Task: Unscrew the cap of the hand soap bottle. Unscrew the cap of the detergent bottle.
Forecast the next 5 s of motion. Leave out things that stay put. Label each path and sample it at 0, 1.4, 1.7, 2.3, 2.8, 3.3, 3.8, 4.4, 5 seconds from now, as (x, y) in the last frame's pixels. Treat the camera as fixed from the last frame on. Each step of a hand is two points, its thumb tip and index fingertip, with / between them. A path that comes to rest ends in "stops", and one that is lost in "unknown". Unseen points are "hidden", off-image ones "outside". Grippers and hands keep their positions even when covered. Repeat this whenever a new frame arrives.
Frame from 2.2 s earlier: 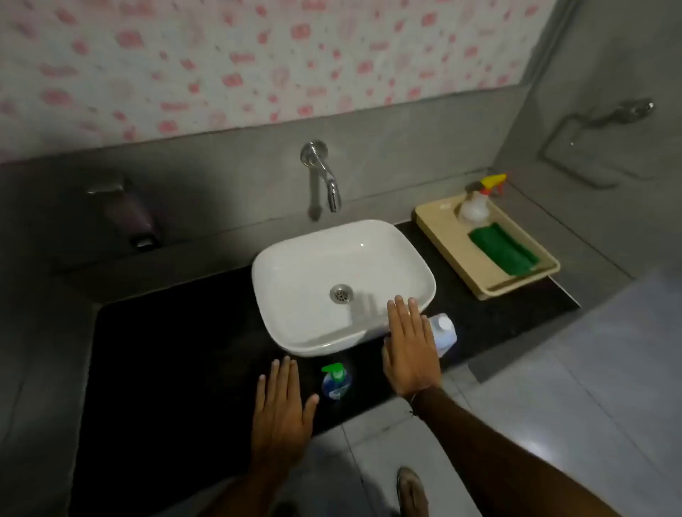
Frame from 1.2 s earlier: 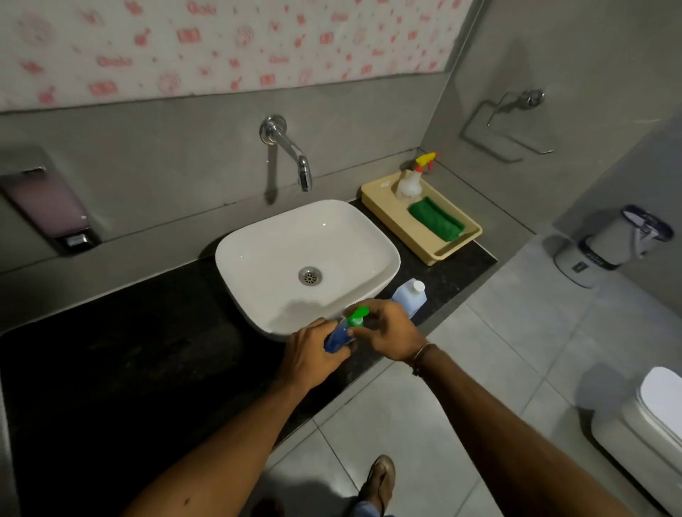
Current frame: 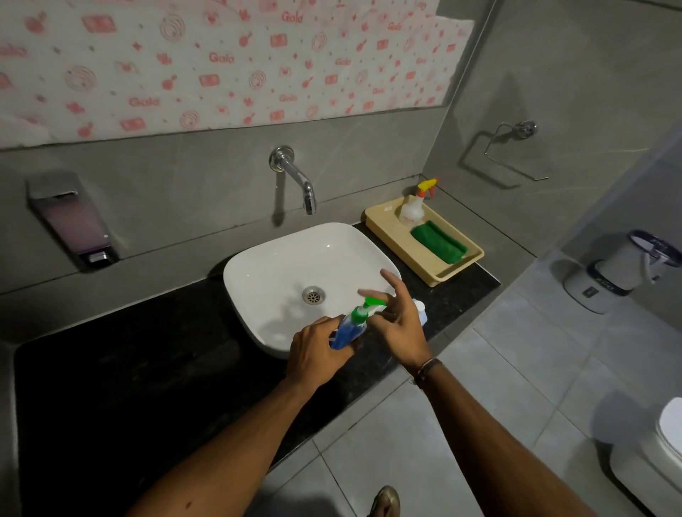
small clear hand soap bottle: (347, 332) (331, 368) stops
green pump cap with tube: (365, 309) (349, 345) stops
small white screw cap: (420, 306) (420, 306) (420, 306) (420, 306) (424, 301) (429, 295) hidden hidden (433, 310)
left hand: (357, 343)/(345, 325) (335, 377)/(332, 363) (334, 380)/(330, 365) (376, 424)/(361, 392) (429, 333)/(400, 300) (438, 320)/(413, 300) (443, 312)/(414, 290) (438, 313)/(409, 291) (427, 332)/(408, 314)
right hand: (365, 319)/(381, 274) (350, 350)/(353, 346) (348, 349)/(350, 345) (377, 341)/(382, 335) (412, 311)/(416, 302) (436, 303)/(418, 290) (429, 294)/(425, 272) (422, 294)/(422, 280) (434, 312)/(428, 301)

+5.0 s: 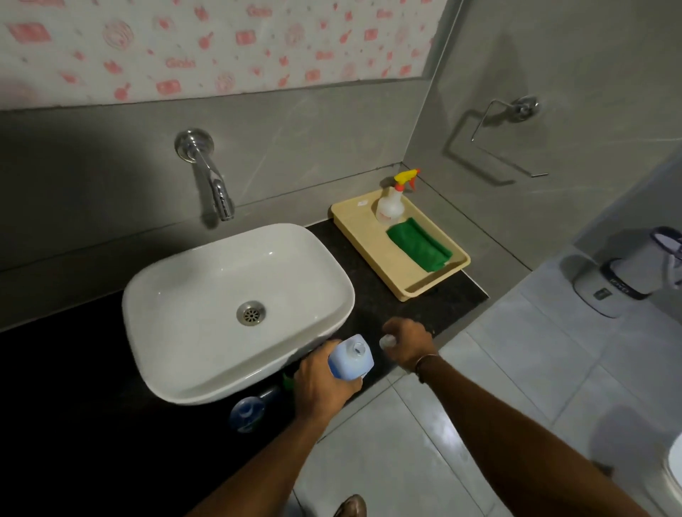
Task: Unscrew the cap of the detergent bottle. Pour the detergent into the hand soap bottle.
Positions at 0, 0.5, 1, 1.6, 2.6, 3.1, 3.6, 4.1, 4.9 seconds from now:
small clear hand soap bottle: (248, 414) (248, 414) (248, 414) (251, 416) (169, 286) (119, 257) (94, 256) (80, 256) (65, 262)
square bottle of blue detergent: (351, 359) (350, 355) (349, 358) (345, 359) (228, 217) (147, 162) (107, 155) (96, 148) (67, 141)
small white screw cap: (388, 342) (373, 343) stops
left hand: (367, 380)/(347, 353) (360, 368)/(350, 355) (353, 395)/(327, 339) (263, 449)/(235, 413) (158, 317)/(141, 279) (96, 276)/(66, 242) (53, 277)/(36, 237) (29, 277)/(22, 238) (15, 285)/outside
right hand: (386, 346)/(382, 331) (370, 338)/(368, 336) (372, 368)/(376, 326) (320, 378)/(362, 344) (215, 271)/(220, 174) (163, 212)/(97, 96) (128, 186)/(43, 72) (124, 181)/(36, 76) (104, 174)/outside

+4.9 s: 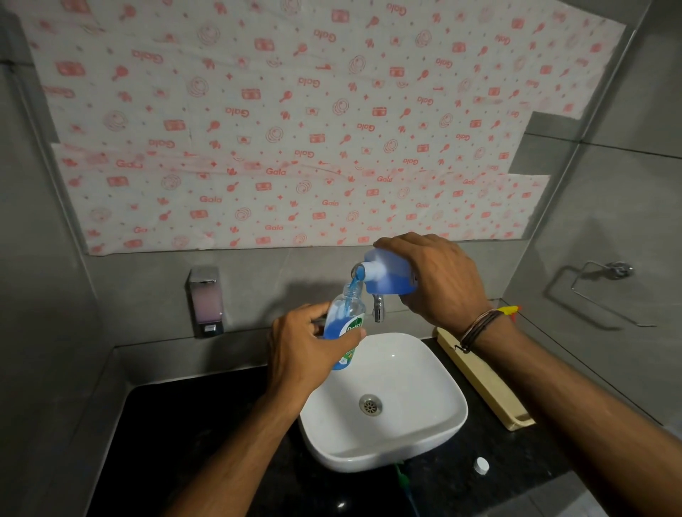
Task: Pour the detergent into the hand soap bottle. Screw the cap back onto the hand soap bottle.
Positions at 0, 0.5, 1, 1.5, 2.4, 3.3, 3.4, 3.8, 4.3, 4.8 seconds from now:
small clear hand soap bottle: (344, 325) (342, 329) (342, 331) (345, 331) (343, 330) (351, 361) (357, 372) (368, 387) (363, 393) (360, 401)
green pump cap with tube: (403, 480) (403, 480) (403, 480) (403, 480) (403, 480) (403, 480) (403, 480) (403, 480) (403, 480) (417, 424)
square bottle of blue detergent: (389, 273) (388, 274) (389, 274) (394, 273) (392, 270) (432, 388) (446, 418) (453, 457) (451, 454) (450, 463)
left hand: (364, 328)/(343, 307) (362, 332)/(341, 310) (364, 334)/(342, 312) (367, 334)/(345, 311) (364, 333)/(345, 308) (371, 370)/(354, 344) (376, 381)/(360, 351) (388, 400)/(371, 371) (379, 405)/(364, 379) (378, 414)/(362, 390)
right hand: (399, 287)/(379, 241) (397, 290)/(379, 241) (399, 290)/(381, 241) (403, 287)/(387, 241) (403, 281)/(386, 237) (415, 395)/(443, 358) (429, 419)/(459, 391) (442, 463)/(469, 444) (431, 468)/(478, 469) (391, 476)/(397, 468)

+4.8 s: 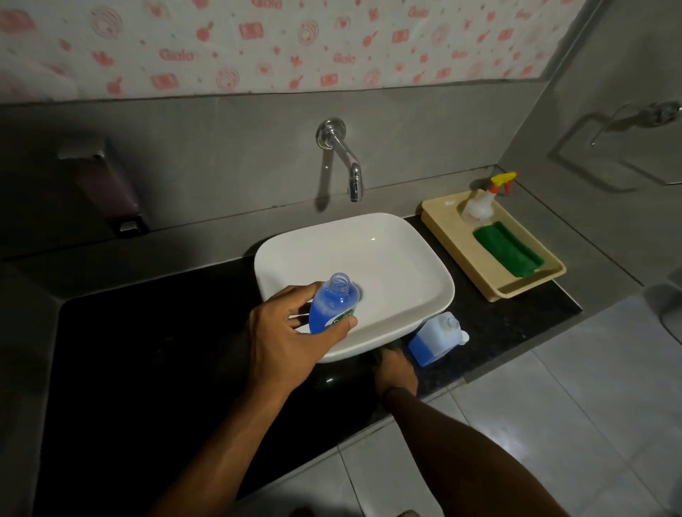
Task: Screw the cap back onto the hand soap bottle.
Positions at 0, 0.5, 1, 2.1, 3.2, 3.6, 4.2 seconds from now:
small clear hand soap bottle: (334, 306) (326, 293) (351, 267) (336, 270) (335, 265) (329, 261) (339, 256)
green pump cap with tube: (406, 317) (450, 223) (451, 84) (365, 212) (360, 209) (350, 201) (356, 196)
left hand: (357, 321)/(335, 291) (351, 307)/(328, 273) (379, 284)/(352, 242) (367, 274)/(338, 251) (371, 270)/(342, 233) (369, 265)/(340, 227) (369, 262)/(341, 242)
right hand: (372, 359)/(378, 349) (428, 242)/(433, 225) (420, 113)/(434, 68) (338, 238)/(357, 212) (341, 248)/(375, 141) (347, 240)/(358, 152) (340, 218)/(367, 163)

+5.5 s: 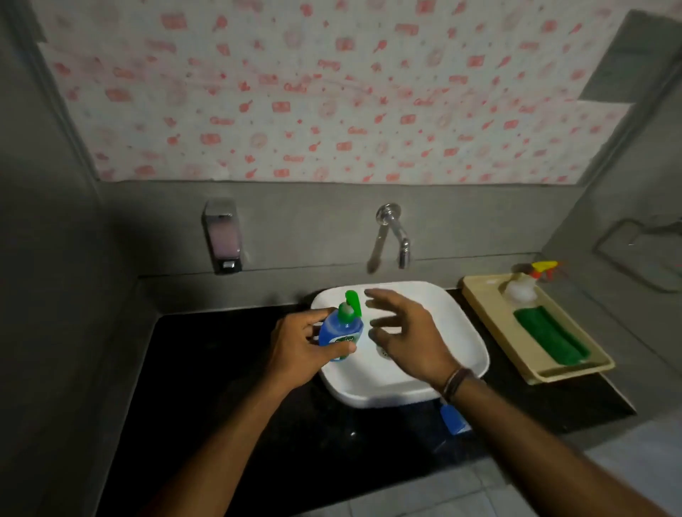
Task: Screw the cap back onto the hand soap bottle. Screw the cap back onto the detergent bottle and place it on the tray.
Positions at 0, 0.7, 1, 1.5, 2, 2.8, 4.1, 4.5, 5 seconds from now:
small clear hand soap bottle: (340, 332) (288, 375) (282, 377) (280, 380) (287, 379) stops
green pump cap with tube: (348, 309) (293, 364) (286, 365) (283, 364) (288, 363) stops
square bottle of blue detergent: (455, 419) (455, 419) (455, 419) (455, 419) (455, 419) (466, 406) (463, 339) (460, 326) (459, 325)
small white screw cap: hidden hidden hidden hidden (485, 402) hidden (490, 308) (476, 287) (479, 289)
left hand: (356, 347)/(345, 315) (295, 392)/(288, 370) (293, 392)/(285, 373) (287, 399)/(273, 365) (421, 461)/(409, 422) (489, 428)/(448, 401) (487, 364)/(449, 327) (484, 351)/(441, 312) (481, 350)/(442, 313)
right hand: (374, 333)/(367, 294) (317, 423)/(315, 400) (296, 412)/(300, 386) (300, 424)/(303, 395) (458, 451)/(457, 428) (489, 409)/(482, 409) (491, 316)/(474, 302) (462, 287)/(462, 260) (466, 295)/(468, 275)

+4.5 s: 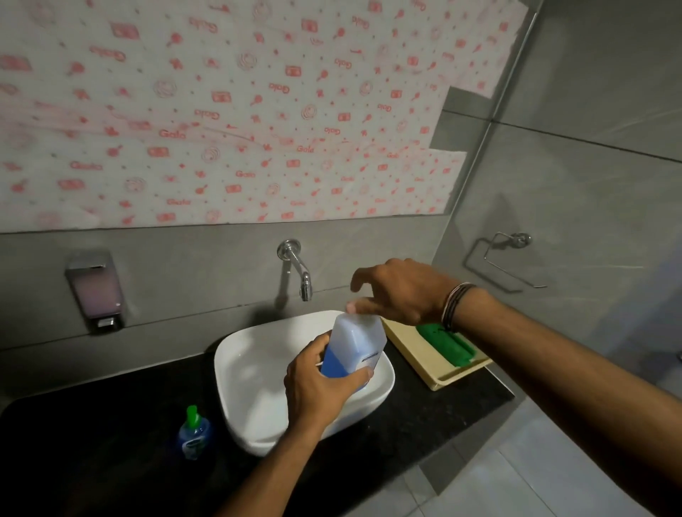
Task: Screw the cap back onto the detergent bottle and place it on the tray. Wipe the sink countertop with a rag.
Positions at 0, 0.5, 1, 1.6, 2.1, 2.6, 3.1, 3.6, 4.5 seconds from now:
square bottle of blue detergent: (353, 345) (353, 344) (360, 353) (411, 332) (412, 301) (399, 305) stops
small white screw cap: (361, 307) (364, 308) (373, 316) (421, 308) (418, 285) (404, 291) stops
green rag: (448, 344) (448, 344) (448, 344) (448, 344) (448, 344) (448, 344) (448, 344) (448, 344) (440, 390)
left hand: (376, 366)/(338, 335) (374, 364)/(340, 335) (381, 369)/(352, 347) (424, 346)/(400, 323) (430, 303)/(404, 295) (397, 307)/(389, 301) (427, 331)/(418, 315) (435, 347)/(412, 336) (400, 383)/(397, 358)
right hand: (346, 309)/(349, 283) (353, 316)/(356, 297) (356, 322)/(373, 317) (418, 347)/(416, 325) (419, 309)/(415, 304) (407, 309)/(403, 304) (428, 336)/(430, 320) (436, 343)/(433, 327) (442, 378)/(443, 364)

